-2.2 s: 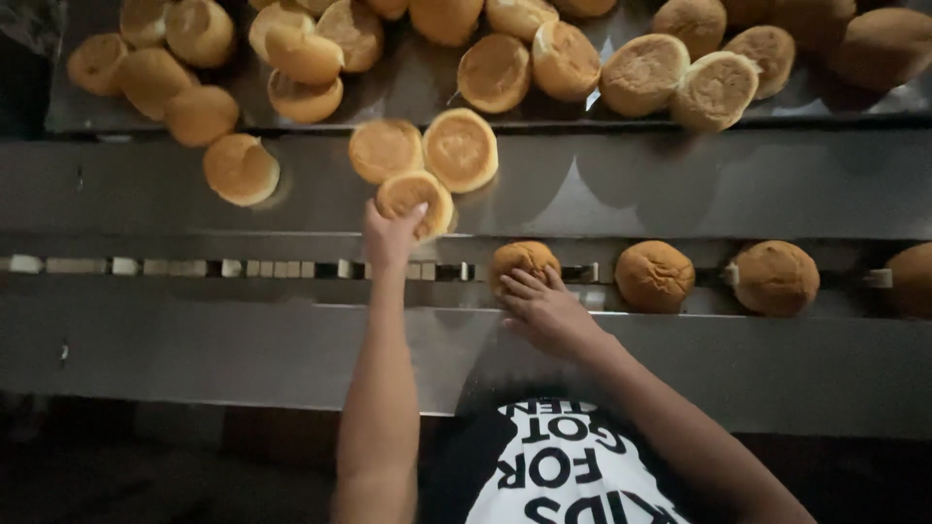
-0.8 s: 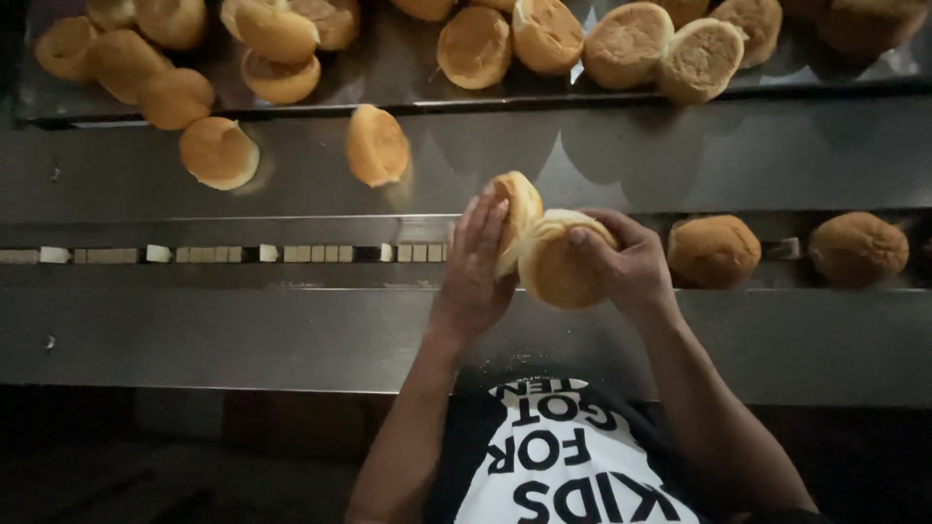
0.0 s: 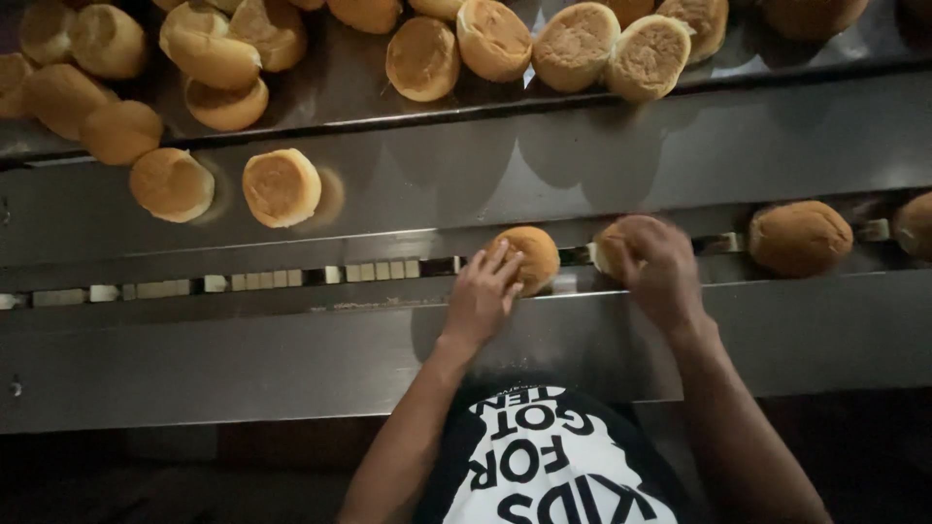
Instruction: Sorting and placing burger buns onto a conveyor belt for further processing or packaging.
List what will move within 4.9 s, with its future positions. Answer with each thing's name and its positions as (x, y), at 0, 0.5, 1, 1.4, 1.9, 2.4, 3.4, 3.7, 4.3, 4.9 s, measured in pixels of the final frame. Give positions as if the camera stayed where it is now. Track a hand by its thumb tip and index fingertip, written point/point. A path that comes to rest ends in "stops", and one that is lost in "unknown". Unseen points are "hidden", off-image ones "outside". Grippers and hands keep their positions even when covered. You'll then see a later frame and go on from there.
golden burger bun: (524, 259) (646, 244) (646, 244) (646, 244) (646, 244) (646, 244) hidden hidden hidden hidden
golden burger bun: (623, 250) (735, 227) (735, 227) (735, 227) hidden hidden hidden hidden hidden hidden
golden burger bun: (575, 47) (554, 64) (462, 251) (434, 262) (659, 243) (659, 243) (659, 243) (659, 243) (659, 243) hidden
golden burger bun: (647, 58) (628, 73) (522, 268) (566, 260) (578, 247) (578, 247) (578, 247) hidden hidden hidden
golden burger bun: (494, 39) (494, 39) (494, 39) (494, 39) (392, 91) (366, 242) (508, 254) (445, 272) stops
golden burger bun: (425, 9) (425, 9) (425, 9) (425, 9) (425, 9) (338, 203) (386, 264) (521, 334) stops
golden burger bun: hidden hidden hidden hidden hidden hidden (336, 264) (333, 274) (301, 287) (356, 283)
golden burger bun: hidden hidden hidden hidden hidden hidden (419, 163) (419, 163) (421, 271) (430, 275)
left hand: (518, 286)/(520, 256) (455, 262)/(432, 220) (445, 292)/(457, 244) (444, 276)/(418, 254) (434, 261)/(432, 251) (378, 248)/(402, 243) (494, 296)/(476, 256) (396, 277)/(346, 247) (348, 291)/(296, 270) (408, 294)/(402, 266)
right hand: (602, 241)/(607, 233) (600, 96)/(590, 55) (526, 275)/(512, 242) (603, 231)/(616, 221) (432, 156)/(427, 83) (433, 245)/(440, 256) (544, 286)/(560, 246) (514, 243)/(515, 198) (452, 257)/(463, 245) (464, 260)/(459, 233)

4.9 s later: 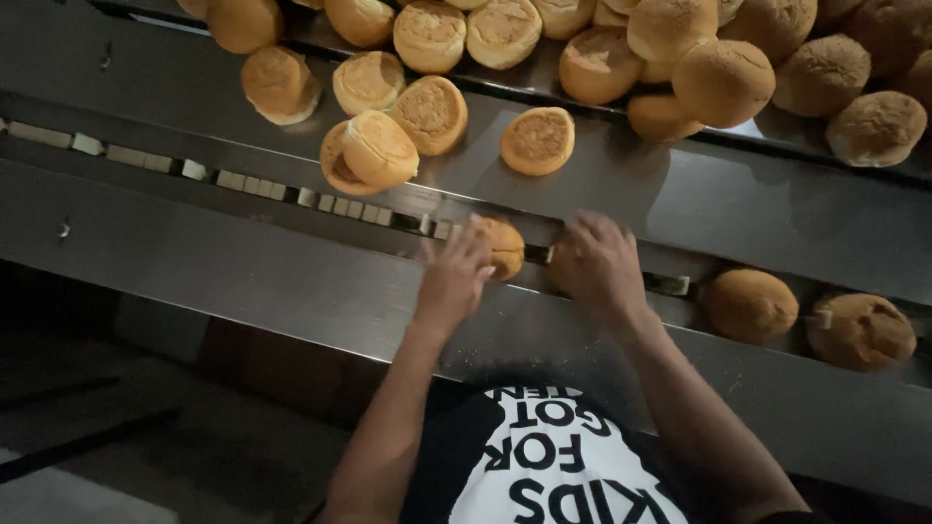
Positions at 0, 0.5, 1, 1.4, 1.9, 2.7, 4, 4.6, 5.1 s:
golden burger bun: (349, 160) (349, 160) (362, 152) (395, 221) (317, 198) (346, 226) (850, 331) stops
golden burger bun: (495, 249) (616, 315) (616, 315) (616, 315) (616, 315) (616, 315) hidden hidden hidden
golden burger bun: (571, 265) (733, 343) (733, 343) (733, 343) (733, 343) hidden hidden hidden hidden
golden burger bun: (537, 141) (494, 173) (453, 276) (562, 303) (562, 303) (562, 303) (562, 303) hidden hidden
golden burger bun: (430, 115) (430, 115) (430, 115) (479, 174) (478, 245) (888, 340) stops
golden burger bun: (380, 148) (380, 148) (395, 156) (413, 206) (374, 202) (427, 249) (742, 307) stops
golden burger bun: (367, 82) (367, 82) (367, 82) (367, 82) (367, 82) (367, 82) (369, 129) (305, 170) (431, 210)
golden burger bun: hidden hidden hidden hidden hidden hidden hidden (445, 82) (455, 167)
golden burger bun: (671, 26) (671, 26) (671, 26) (671, 26) (671, 26) (671, 26) (662, 12) (523, 120) (446, 233)
golden burger bun: (722, 82) (722, 82) (722, 82) (722, 82) (722, 82) (722, 82) (662, 61) (518, 171) (609, 297)
left hand: (491, 268)/(492, 239) (444, 227)/(428, 190) (389, 184)/(366, 141) (413, 235)/(381, 200) (342, 213)/(341, 198) (357, 244)/(366, 234) (359, 124)/(363, 118) (316, 166)/(305, 163) (443, 224)/(435, 211)
right hand: (557, 253)/(560, 227) (504, 196)/(509, 155) (481, 222)/(477, 184) (468, 206)/(464, 162) (466, 218)/(481, 218) (438, 287)/(435, 231) (632, 74)/(681, 49) (538, 218)/(557, 182) (586, 326)/(592, 285)

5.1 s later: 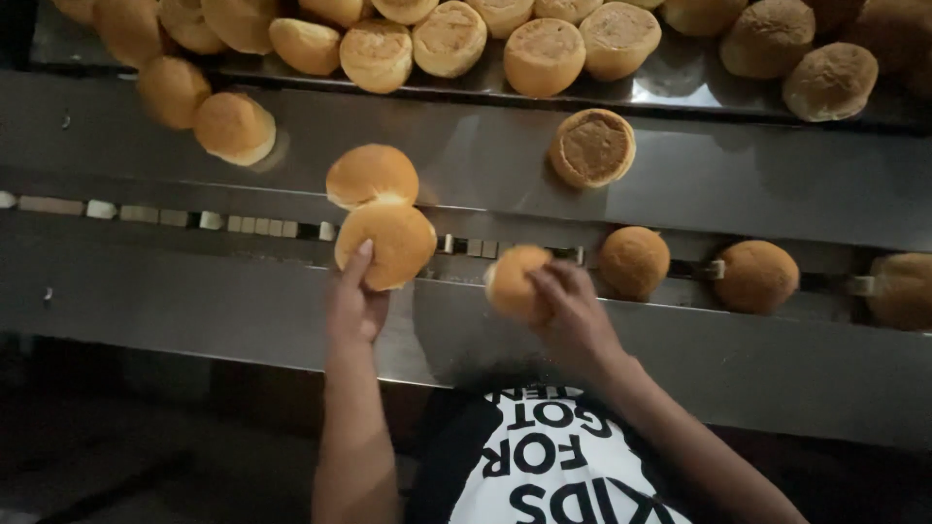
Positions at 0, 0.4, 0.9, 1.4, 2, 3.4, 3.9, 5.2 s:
golden burger bun: (317, 218) (472, 251) (472, 251) (472, 251) (472, 251) (472, 251) hidden hidden
golden burger bun: (371, 178) (514, 281) (484, 277) (378, 245) (467, 252) (467, 252) (467, 252) hidden
golden burger bun: (384, 243) (484, 351) (336, 342) (187, 236) (273, 239) hidden hidden hidden
golden burger bun: (520, 282) (585, 267) (585, 267) (585, 267) (585, 267) hidden hidden hidden
golden burger bun: (591, 148) (591, 148) (591, 148) (591, 148) (585, 143) (490, 241) (528, 248) (821, 232)
golden burger bun: (234, 128) (234, 128) (234, 128) (234, 128) (234, 128) (315, 168) (410, 277) (458, 208)
golden burger bun: (173, 92) (173, 92) (173, 92) (173, 92) (173, 92) (255, 106) (418, 212) (652, 225)
golden burger bun: (545, 57) (545, 57) (545, 57) (545, 57) (545, 57) (545, 57) (545, 57) (538, 34)
left hand: (369, 235)/(363, 224) (478, 361)/(477, 316) (356, 344)/(355, 320) (323, 248)/(294, 222) (363, 250)/(342, 225) (316, 144)/(285, 122) (425, 273)/(418, 228) (469, 240)/(433, 200)
right hand: (534, 314)/(530, 273) (535, 301)/(542, 225) (494, 269)/(498, 240) (402, 298)/(402, 255) (556, 182)/(573, 130) (502, 220)/(503, 201) (531, 232)/(531, 207) (551, 69)/(573, 14)

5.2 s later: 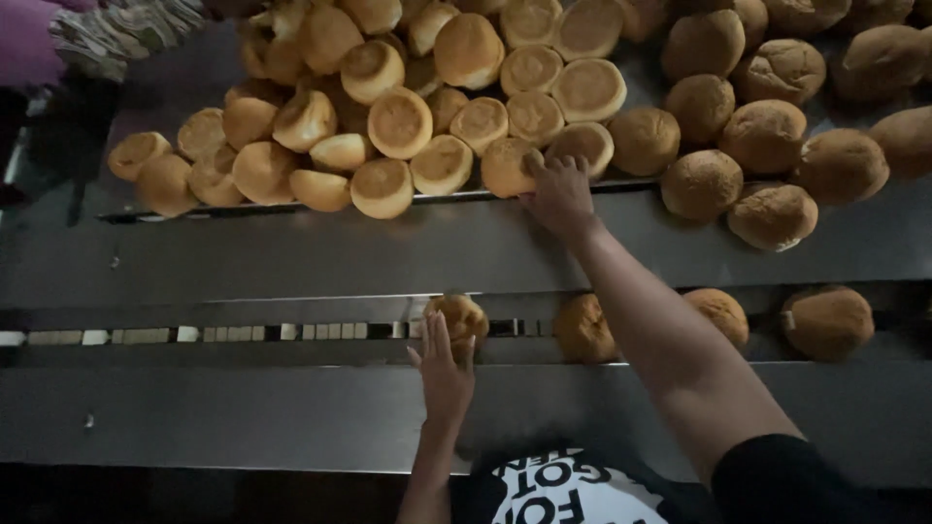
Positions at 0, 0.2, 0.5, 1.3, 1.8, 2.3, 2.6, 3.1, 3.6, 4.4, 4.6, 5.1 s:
golden burger bun: (456, 323) (483, 322) (685, 363) (685, 363) (685, 363) (685, 363) (685, 363) (685, 363) hidden hidden hidden hidden
golden burger bun: (510, 166) (526, 174) (521, 286) (564, 346) (667, 377) (667, 377) (667, 377) (667, 377) (667, 377) hidden hidden hidden
golden burger bun: (700, 185) (700, 185) (700, 185) (699, 212) (520, 367) (509, 410) (509, 410) (509, 410) (509, 410) (517, 403) (520, 400) (531, 415)
golden burger bun: (772, 215) (772, 215) (772, 215) (769, 221) (559, 342) (555, 365) (606, 382) (620, 348) (789, 359) stops
golden burger bun: hidden hidden hidden hidden (568, 370) (568, 370) (568, 365) (563, 373) (485, 411) (551, 357) stops
golden burger bun: hidden hidden hidden hidden (477, 367) (477, 367) (477, 367) (477, 367) (477, 367) (477, 367) (477, 367) (754, 365)
golden burger bun: hidden hidden hidden hidden (590, 330) (590, 330) (590, 330) (590, 330) (632, 313) (666, 294) (681, 281) (649, 309)
left hand: (471, 341)/(439, 312) (471, 330)/(448, 305) (500, 341)/(486, 310) (539, 331)/(513, 315) (522, 386)/(486, 353) (460, 408)/(421, 396) (570, 369)/(537, 321) (543, 370)/(535, 314) (451, 433)/(431, 411) (515, 399)/(489, 371) (519, 401)/(494, 362) (516, 412)/(494, 375)
right hand: (519, 199)/(529, 160) (532, 193)/(532, 200) (543, 308)/(540, 326) (714, 238)/(727, 214) (528, 387)/(533, 355) (547, 384)/(534, 370) (601, 401)/(593, 369) (588, 372)/(583, 336) (627, 311)/(641, 299) (636, 321)/(655, 294) (672, 296)/(699, 269) (745, 335)/(751, 328)

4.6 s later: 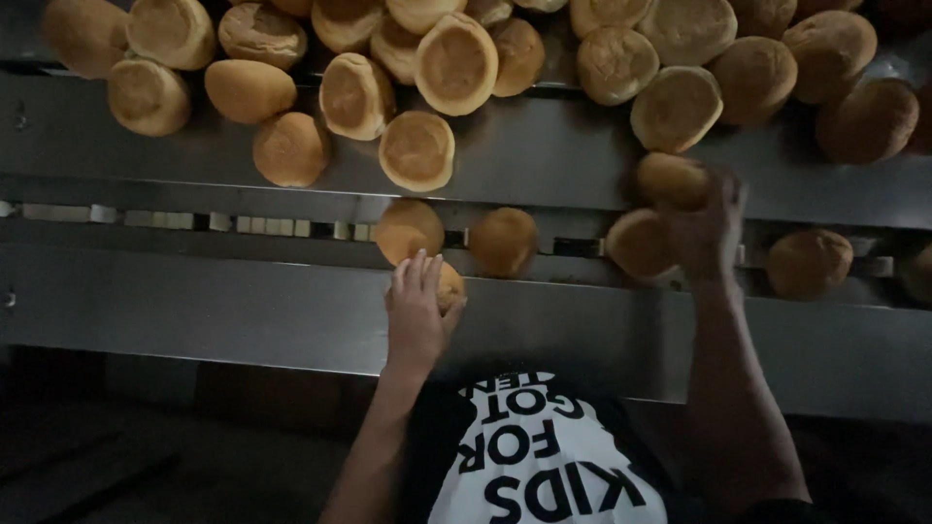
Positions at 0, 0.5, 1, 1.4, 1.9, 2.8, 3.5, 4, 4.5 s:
golden burger bun: (441, 287) (443, 301) (387, 228) (447, 231) (778, 250) (778, 250) (778, 250) (778, 250) hidden
golden burger bun: (642, 243) (742, 269) (799, 260) (848, 265) hidden hidden hidden hidden hidden
golden burger bun: (673, 179) (629, 214) (629, 214) (762, 246) (683, 229) (522, 237) (612, 234) stops
golden burger bun: (417, 150) (417, 150) (417, 150) (417, 150) (400, 168) (398, 228) (493, 247) (760, 251) (760, 251)
golden burger bun: (291, 148) (291, 148) (291, 148) (291, 148) (291, 148) (317, 152) (404, 239) (474, 245) (474, 245)
golden burger bun: (249, 90) (249, 90) (249, 90) (249, 90) (249, 90) (249, 90) (249, 90) (282, 153) (343, 235)
golden burger bun: (456, 64) (456, 64) (456, 64) (456, 64) (456, 64) (456, 64) (456, 64) (464, 60) (487, 116)
left hand: (464, 302)/(439, 256) (457, 314)/(436, 271) (430, 249)/(383, 203) (464, 228)/(429, 190) (410, 196)/(382, 185) (359, 169)/(316, 151) (430, 264)/(390, 214) (363, 197)/(307, 146) (334, 243)/(335, 238)
right hand: (658, 195)/(698, 163) (732, 250)/(740, 243) (781, 262)/(798, 260) (748, 265)/(766, 226) (720, 225)/(724, 201) (509, 277)/(521, 238) (529, 264)/(522, 241) (475, 154)/(482, 85) (536, 102)/(531, 88)

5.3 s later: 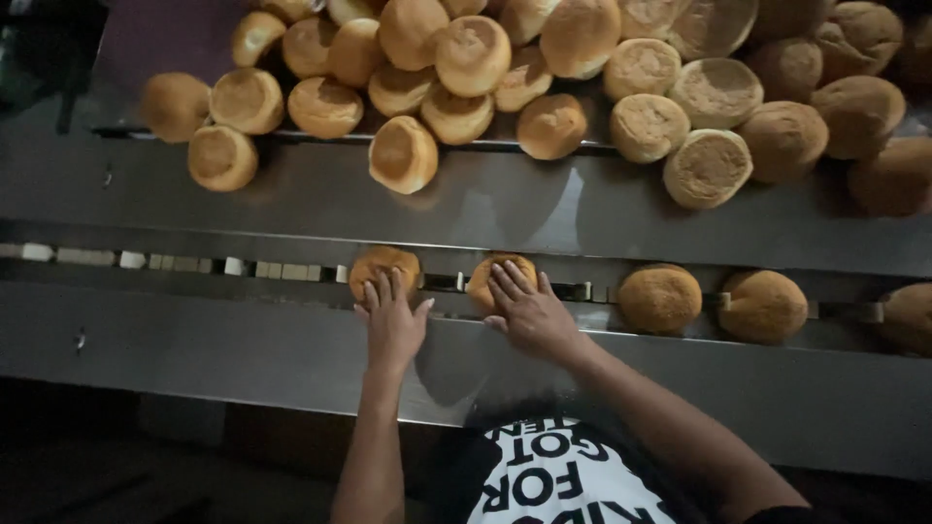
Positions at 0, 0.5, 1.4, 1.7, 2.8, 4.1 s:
golden burger bun: (384, 277) (451, 282) (596, 295) (596, 295) (596, 295) hidden
golden burger bun: (502, 284) (721, 299) (721, 299) (721, 299) (721, 299) hidden
golden burger bun: (708, 169) (711, 169) (541, 231) (483, 282) (654, 293) (654, 293)
golden burger bun: (403, 154) (403, 154) (403, 154) (403, 154) (387, 271) (561, 283)
golden burger bun: (552, 127) (552, 127) (552, 127) (552, 127) (552, 127) (490, 259)
left hand: (430, 300)/(395, 272) (450, 288)/(432, 252) (523, 301)/(526, 282) (411, 295)/(400, 280) (362, 277)/(330, 261) (493, 205)/(480, 165)
right hand: (482, 319)/(488, 282) (622, 174)/(665, 111) (554, 230)/(558, 233) (504, 273)/(513, 254) (539, 266)/(553, 239) (474, 262)/(460, 238)

